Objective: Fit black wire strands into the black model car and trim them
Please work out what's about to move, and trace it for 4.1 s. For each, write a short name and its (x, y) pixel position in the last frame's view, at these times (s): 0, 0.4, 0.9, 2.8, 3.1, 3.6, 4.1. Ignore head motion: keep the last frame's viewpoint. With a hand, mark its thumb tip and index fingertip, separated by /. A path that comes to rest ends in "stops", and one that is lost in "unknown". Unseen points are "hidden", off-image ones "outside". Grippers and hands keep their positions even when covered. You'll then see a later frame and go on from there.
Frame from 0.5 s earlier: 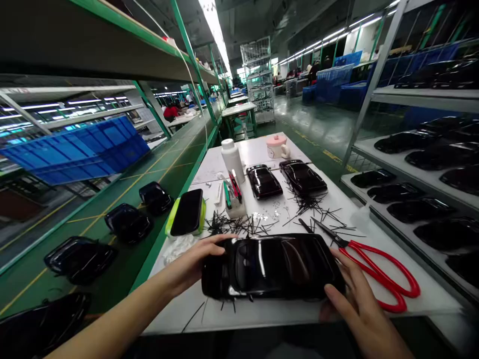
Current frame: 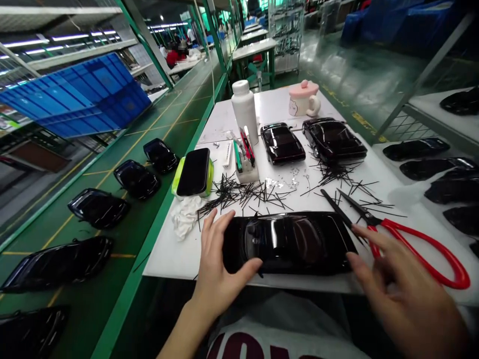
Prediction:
black model car with opening doors: (288, 242) (290, 244) (294, 244) (282, 255) stops
small white glue bottle: (407, 193) (407, 193) (407, 193) (295, 217) (240, 242) (247, 238) (246, 237)
crumpled white tissue: (186, 214) (186, 214) (186, 214) (162, 247) (152, 267) (147, 262) (166, 260)
left hand: (254, 251)/(235, 215) (258, 266)/(247, 227) (256, 276)/(253, 230) (157, 227)/(159, 217) (161, 239)/(162, 224) (169, 246)/(164, 228) (184, 248)/(186, 240)
right hand: (351, 258)/(353, 228) (328, 238)/(321, 222) (331, 238)/(324, 222) (250, 229)/(253, 218) (205, 264)/(204, 254) (215, 255)/(216, 248) (215, 255)/(216, 250)

